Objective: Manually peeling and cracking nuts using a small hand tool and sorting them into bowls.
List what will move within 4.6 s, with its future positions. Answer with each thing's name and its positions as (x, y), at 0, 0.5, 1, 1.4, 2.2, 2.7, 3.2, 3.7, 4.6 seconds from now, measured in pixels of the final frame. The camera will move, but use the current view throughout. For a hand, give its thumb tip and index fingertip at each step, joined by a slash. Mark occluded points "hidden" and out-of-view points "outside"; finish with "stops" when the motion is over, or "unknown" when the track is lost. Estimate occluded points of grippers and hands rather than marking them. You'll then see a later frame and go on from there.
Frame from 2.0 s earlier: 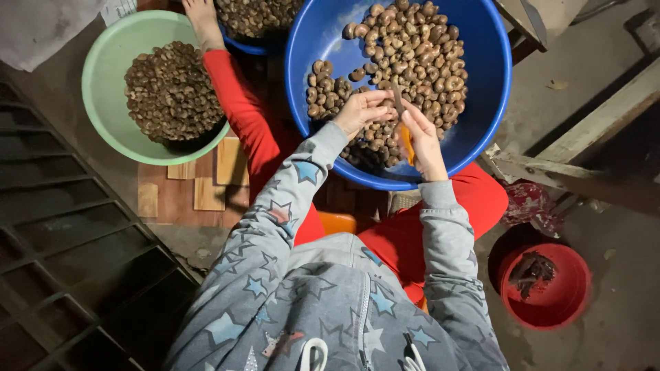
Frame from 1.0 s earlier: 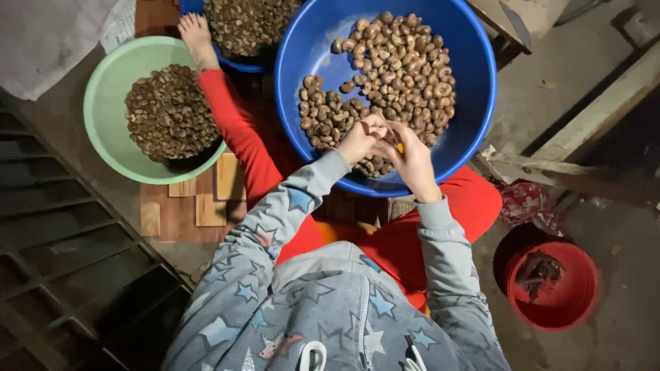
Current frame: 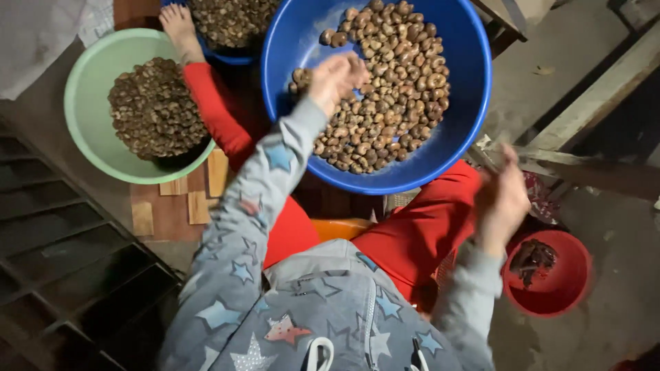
small knife with orange handle: (395, 134) (400, 130) (417, 127) (403, 122) (397, 127) (399, 134) stops
brown cashew nut: hidden hidden hidden (382, 106) (371, 99) (385, 104) (388, 104) stops
left hand: (356, 66)/(358, 60) (383, 126)/(380, 116) (364, 93)/(360, 90) (381, 107)/(377, 99) (368, 95)/(365, 83) (380, 104)/(385, 94) (383, 106)/(386, 92) (383, 102)/(388, 93) (385, 109)/(388, 91)
right hand: (505, 168)/(497, 145) (402, 117)/(392, 117) (427, 104)/(411, 111) (407, 109)/(399, 104) (386, 110)/(380, 110) (402, 118)/(396, 103) (407, 114)/(403, 96) (412, 114)/(403, 101) (406, 116)/(398, 101)

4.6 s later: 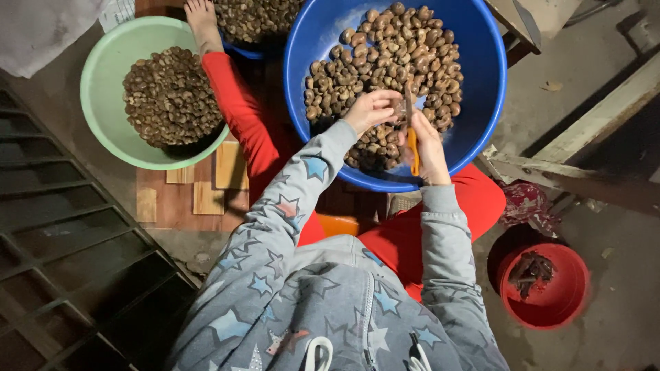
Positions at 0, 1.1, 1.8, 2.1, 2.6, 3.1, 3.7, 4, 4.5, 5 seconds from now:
small knife with orange handle: (411, 130) (402, 137) (400, 133) (404, 133) (401, 138) (411, 127) (541, 260) (509, 219) (455, 150) (392, 114)
left hand: (394, 107)/(399, 90) (367, 72)/(389, 79) (389, 111)/(395, 82) (387, 116)/(392, 79) (388, 116)/(390, 71) (394, 114)/(393, 71) (370, 91)/(378, 88) (382, 106)/(387, 101) (389, 104)/(390, 100) (385, 109)/(385, 95)
right hand: (417, 115)/(409, 100) (406, 115)/(405, 100) (402, 118)/(399, 100) (407, 118)/(401, 103) (402, 119)/(397, 102) (416, 111)/(404, 101) (524, 252)/(528, 244) (462, 277)/(458, 276) (472, 139)/(453, 122) (395, 115)/(399, 95)

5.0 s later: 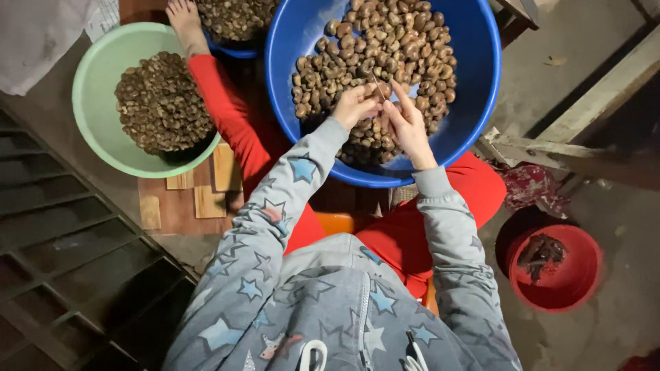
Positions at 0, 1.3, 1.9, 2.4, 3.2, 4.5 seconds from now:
right hand: (388, 104)/(391, 83) (377, 114)/(381, 91) (376, 114)/(383, 88) (383, 108)/(386, 89) (395, 107)/(388, 80) (393, 102)/(389, 86)

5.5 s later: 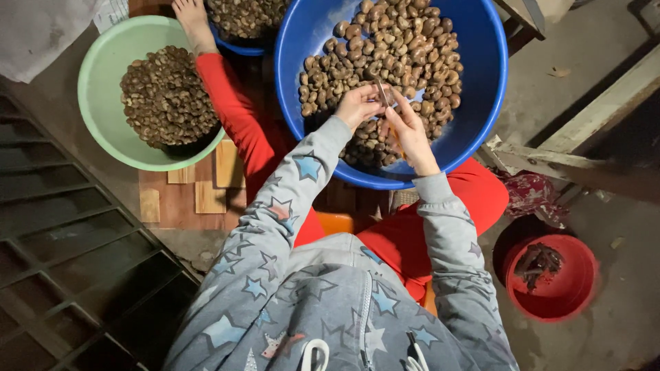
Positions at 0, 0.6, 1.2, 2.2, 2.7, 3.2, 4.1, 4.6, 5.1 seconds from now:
small knife with orange handle: (388, 111) (399, 117) (406, 108) (403, 105) (388, 108) (404, 102) (392, 106) (401, 111) (405, 110)
left hand: (382, 103)/(382, 85) (383, 105)/(383, 93) (379, 104)/(371, 80) (378, 98)/(378, 91) (378, 99)/(378, 90) (378, 98)/(376, 90) (378, 96)/(378, 87) (374, 93)/(370, 82) (381, 100)/(380, 99)
right hand: (391, 107)/(394, 89) (404, 103)/(396, 99) (408, 101)/(401, 95) (405, 101)/(395, 95) (394, 107)/(392, 92) (406, 98)/(393, 102) (396, 103)/(393, 88) (401, 104)/(394, 98) (387, 114)/(392, 113)

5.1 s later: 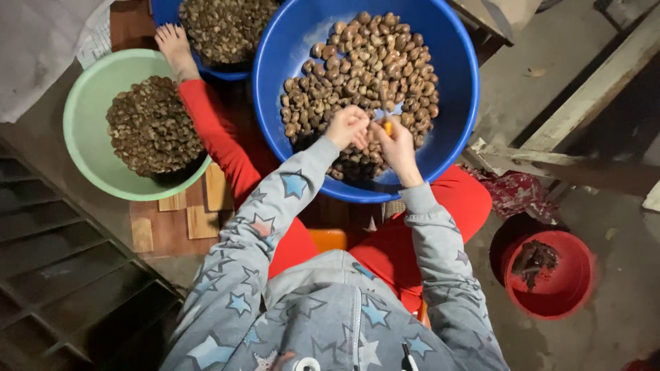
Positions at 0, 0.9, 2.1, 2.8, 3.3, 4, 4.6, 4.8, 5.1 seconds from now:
small knife with orange handle: (388, 124) (535, 232) (389, 136) (391, 134) (394, 130) (391, 131) (386, 144) (383, 137) (383, 137)
left hand: (365, 114)/(365, 113) (369, 116)/(377, 102) (371, 112)/(373, 106) (372, 110)/(375, 102) (370, 110)/(376, 105) (366, 117)/(364, 109) (367, 121)/(360, 100) (365, 121)/(350, 88) (365, 119)/(354, 88)
right hand: (370, 128)/(376, 127) (525, 236)/(533, 219) (394, 125)/(388, 107) (400, 122)/(389, 109) (404, 120)/(390, 112) (397, 122)/(389, 108) (387, 128)/(381, 116) (387, 127)/(380, 113) (386, 129)/(376, 117)

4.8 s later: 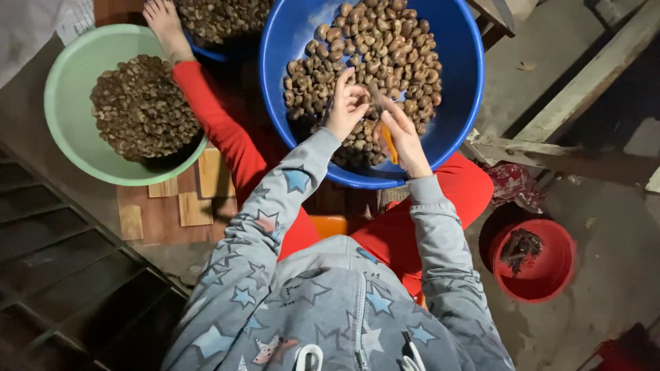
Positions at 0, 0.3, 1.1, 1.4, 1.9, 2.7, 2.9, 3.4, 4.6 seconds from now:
small knife with orange handle: (384, 124) (384, 124) (384, 126) (392, 115) (375, 109) (501, 199) (541, 227) (387, 125) (385, 119)
brown cashew nut: (368, 99) (369, 99) (372, 104) (383, 98) hidden hidden hidden hidden hidden
left hand: (365, 107)/(351, 71) (365, 105)/(355, 72) (363, 118)/(363, 73) (367, 106)/(361, 73) (324, 78)/(335, 77) (386, 120)/(384, 112) (375, 110)/(370, 106) (369, 111)/(369, 97) (371, 108)/(369, 99)
right hand: (389, 113)/(381, 98) (387, 115)/(377, 103) (385, 116)/(373, 106) (394, 105)/(386, 100) (381, 112)/(381, 97) (501, 268)/(504, 261) (528, 229)/(541, 216) (390, 112)/(382, 95) (392, 111)/(385, 100)

